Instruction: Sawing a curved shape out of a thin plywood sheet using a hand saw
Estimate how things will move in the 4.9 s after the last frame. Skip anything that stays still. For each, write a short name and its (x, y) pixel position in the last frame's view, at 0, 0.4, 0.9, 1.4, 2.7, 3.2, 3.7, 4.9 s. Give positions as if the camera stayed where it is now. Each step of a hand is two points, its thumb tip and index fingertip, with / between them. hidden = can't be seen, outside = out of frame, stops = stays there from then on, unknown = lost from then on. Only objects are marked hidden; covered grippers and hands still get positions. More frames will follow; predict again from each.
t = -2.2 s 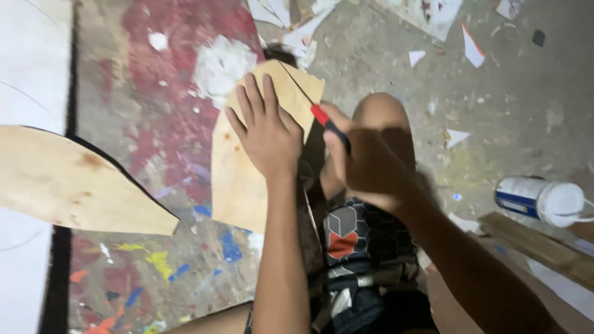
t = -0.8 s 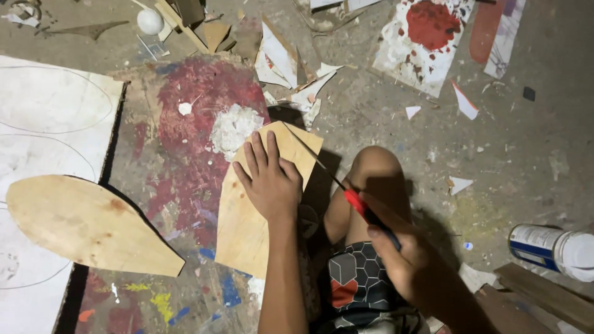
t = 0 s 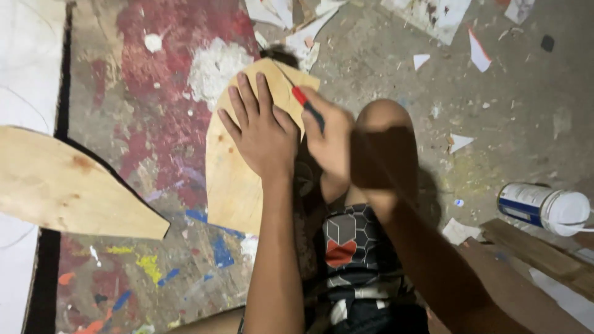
hand saw with red and black handle: (297, 92) (298, 13) (361, 164) (362, 158) (345, 126) (314, 106) (307, 78) (463, 137)
left hand: (275, 106)/(260, 74) (277, 111)/(261, 75) (275, 109)/(259, 74) (272, 106)/(259, 74) (272, 106)/(258, 72) (274, 106)/(256, 70) (270, 99)/(254, 66) (214, 227)/(210, 250)
right hand: (307, 112)/(299, 87) (313, 50)/(310, 6) (398, 215)/(384, 175) (400, 205)/(377, 162) (377, 158)/(352, 128) (335, 129)/(323, 103) (333, 86)/(319, 66) (473, 193)/(475, 153)

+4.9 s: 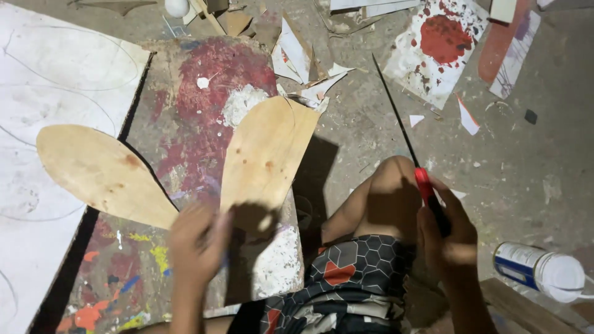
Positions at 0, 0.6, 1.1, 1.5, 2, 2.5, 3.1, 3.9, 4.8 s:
hand saw with red and black handle: (416, 163) (403, 153) (404, 169) (411, 169) (359, 184) (351, 179) (346, 182) (342, 172) (314, 153)
partly cut plywood piece with one straight edge: (265, 163) (265, 163) (265, 163) (264, 160) (272, 179) (272, 178) (270, 177) stops
right hand: (423, 206)/(425, 177) (421, 196)/(426, 170) (413, 211)/(418, 183) (425, 218)/(428, 190) (387, 227)/(385, 225) (372, 216)/(364, 183) (367, 219)/(359, 195) (365, 205)/(350, 181) (334, 176)/(325, 163)

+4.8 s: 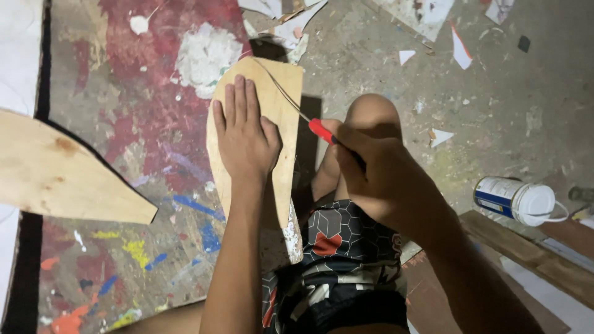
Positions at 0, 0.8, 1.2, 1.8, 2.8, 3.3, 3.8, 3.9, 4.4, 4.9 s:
hand saw with red and black handle: (311, 122) (272, 74) (288, 70) (280, 82) (206, 54) (354, 135) (350, 153) (345, 154) (353, 154) (341, 127)
left hand: (263, 116)/(251, 80) (265, 118)/(251, 79) (275, 120)/(262, 75) (275, 118)/(262, 83) (264, 104)/(246, 81) (264, 116)/(251, 83) (263, 116)/(246, 82) (261, 115)/(244, 82) (268, 112)/(254, 79) (269, 115)/(256, 79)
right hand: (339, 152)/(324, 134) (281, 91)/(275, 73) (293, 95)/(291, 73) (276, 118)/(270, 89) (200, 122)/(203, 114) (378, 186)/(374, 156) (378, 200)/(373, 165) (375, 201)/(369, 168) (382, 203)/(374, 167) (377, 167)/(365, 145)

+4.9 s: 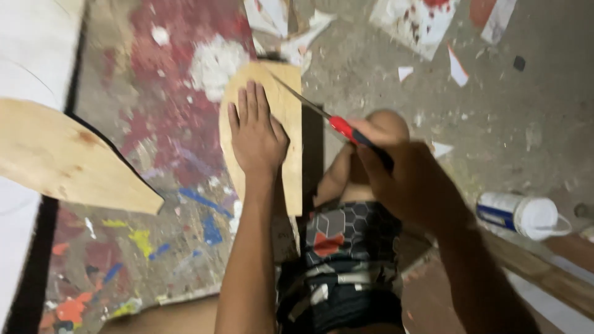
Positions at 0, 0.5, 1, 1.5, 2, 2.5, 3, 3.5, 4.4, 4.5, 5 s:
hand saw with red and black handle: (330, 119) (290, 97) (302, 77) (287, 73) (325, 24) (356, 148) (353, 128) (331, 111) (327, 153) (337, 161) (344, 154)
partly cut plywood piece with one straight edge: (263, 138) (261, 137) (272, 133) (272, 137) (274, 142) (268, 135) stops
left hand: (269, 116)/(257, 84) (271, 116)/(258, 84) (284, 118)/(280, 83) (286, 121)/(280, 87) (280, 123)/(276, 90) (268, 110)/(258, 83) (268, 108)/(258, 83) (268, 109)/(258, 83) (272, 104)/(258, 79) (271, 105)/(258, 79) (271, 105)/(261, 70)
right hand: (363, 153)/(354, 136) (304, 119)/(293, 96) (309, 101)/(302, 80) (294, 97)/(291, 74) (336, 78)/(345, 37) (380, 180)/(366, 154) (384, 158)/(390, 173) (363, 129)/(341, 109) (344, 183)/(341, 182) (352, 195)/(346, 178) (359, 185)/(350, 157)

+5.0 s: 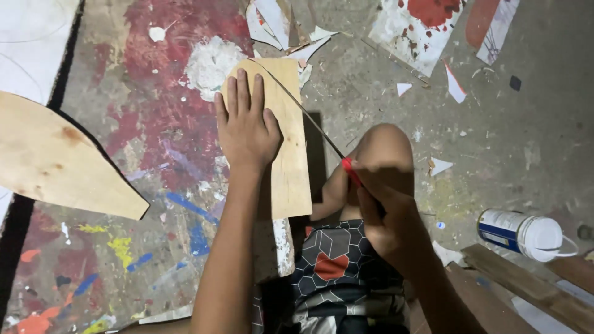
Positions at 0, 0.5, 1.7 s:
hand saw with red and black handle: (343, 159) (327, 145) (343, 154)
left hand: (267, 109)/(258, 73) (268, 107)/(255, 71) (256, 106)/(243, 76)
right hand: (358, 192)/(349, 162) (344, 177)/(338, 148) (367, 190)/(357, 160)

